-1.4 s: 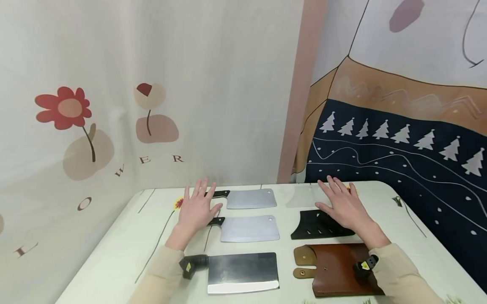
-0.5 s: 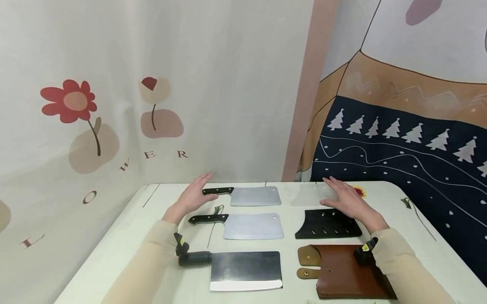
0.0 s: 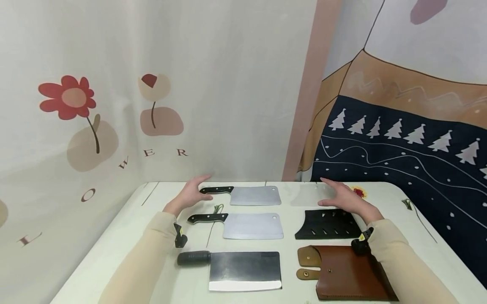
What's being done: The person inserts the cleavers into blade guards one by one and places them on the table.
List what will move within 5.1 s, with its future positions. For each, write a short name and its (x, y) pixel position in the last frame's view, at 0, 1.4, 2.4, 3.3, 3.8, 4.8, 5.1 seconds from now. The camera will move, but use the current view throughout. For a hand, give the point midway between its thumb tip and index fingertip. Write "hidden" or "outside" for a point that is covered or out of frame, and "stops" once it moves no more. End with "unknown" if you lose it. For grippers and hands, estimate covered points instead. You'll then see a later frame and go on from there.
steel cleaver with black riveted handle: (248, 195) (248, 195) (248, 196) (249, 192) (252, 185) (258, 178) (258, 178)
left hand: (204, 187) (208, 190) (210, 190) (211, 190) (212, 186) (216, 179) (216, 179)

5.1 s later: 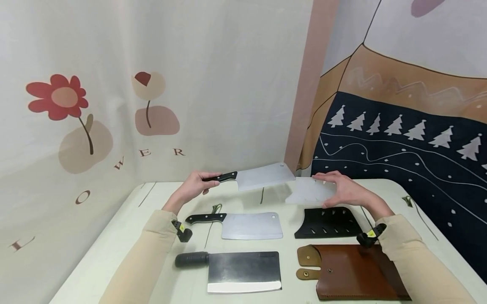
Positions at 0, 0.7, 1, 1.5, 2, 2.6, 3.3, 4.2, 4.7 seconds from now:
steel cleaver with black riveted handle: (256, 177) (257, 177) (256, 177) (257, 178) (257, 180) (258, 189) (256, 196) (260, 196) (263, 194)
left hand: (214, 179) (214, 178) (214, 179) (215, 180) (214, 182) (215, 187) (215, 189) (219, 191) (222, 189)

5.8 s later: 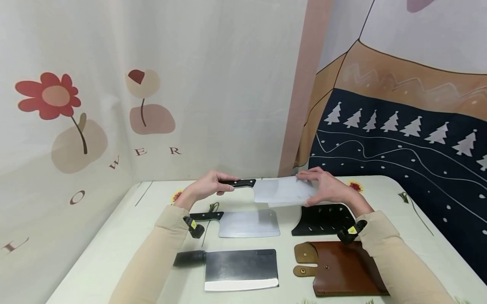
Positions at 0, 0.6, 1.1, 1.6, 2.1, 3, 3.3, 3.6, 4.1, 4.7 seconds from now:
translucent white blade guard: (294, 191) (294, 190) (290, 189) (288, 189) (286, 188) (281, 191) (282, 191) (287, 191) stops
left hand: (230, 185) (231, 184) (237, 186) (240, 185) (237, 184) (233, 188) (233, 188) (231, 186) (224, 186) (200, 198)
right hand: (293, 190) (293, 189) (289, 188) (288, 188) (285, 187) (279, 191) (280, 191) (283, 187) (295, 188) (319, 203)

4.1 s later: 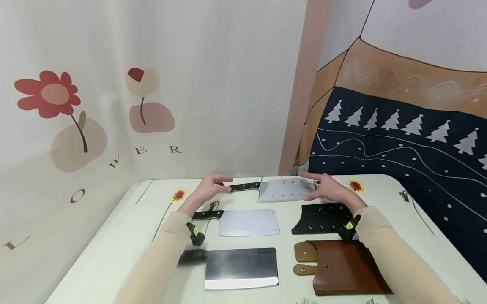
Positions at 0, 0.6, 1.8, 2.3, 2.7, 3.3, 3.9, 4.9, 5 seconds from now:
steel cleaver with black riveted handle: (240, 222) (240, 222) (240, 222) (240, 222) (239, 221) (242, 221) (241, 203) (245, 192) (245, 192)
black slotted blade guard: (324, 219) (324, 219) (324, 219) (324, 220) (325, 222) (326, 218) (321, 209) (310, 208) (310, 208)
left hand: (224, 185) (200, 197) (194, 214) (197, 217) (196, 215) (198, 212) (195, 202) (199, 194) (199, 194)
right hand: (295, 187) (319, 202) (322, 217) (322, 219) (322, 219) (324, 217) (320, 207) (311, 205) (310, 205)

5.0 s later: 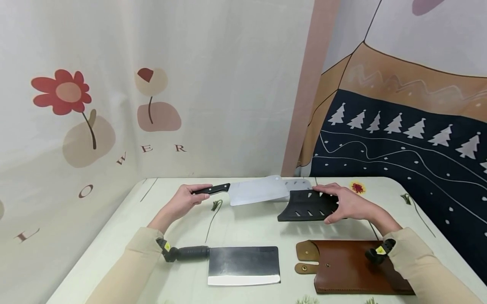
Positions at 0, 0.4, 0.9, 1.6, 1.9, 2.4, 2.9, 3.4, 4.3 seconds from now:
steel cleaver with black riveted handle: (248, 191) (249, 189) (249, 188) (249, 188) (249, 189) (249, 189) (249, 190) (250, 192) (255, 203)
left hand: (203, 192) (203, 192) (204, 193) (203, 192) (203, 193) (203, 192) (204, 194) (204, 196) (209, 202)

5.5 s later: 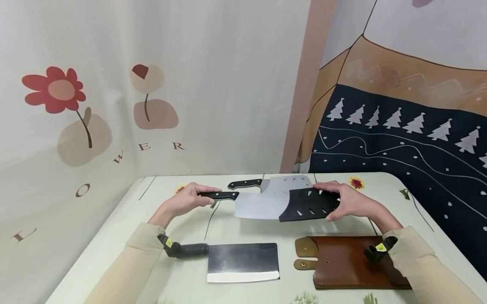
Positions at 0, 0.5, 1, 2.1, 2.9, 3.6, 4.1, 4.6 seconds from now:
steel cleaver with black riveted handle: (255, 205) (257, 204) (256, 206) (260, 205) (264, 203) (264, 204) (264, 202) (268, 202)
left hand: (210, 198) (212, 198) (212, 198) (215, 198) (220, 197) (220, 197) (220, 196) (224, 196)

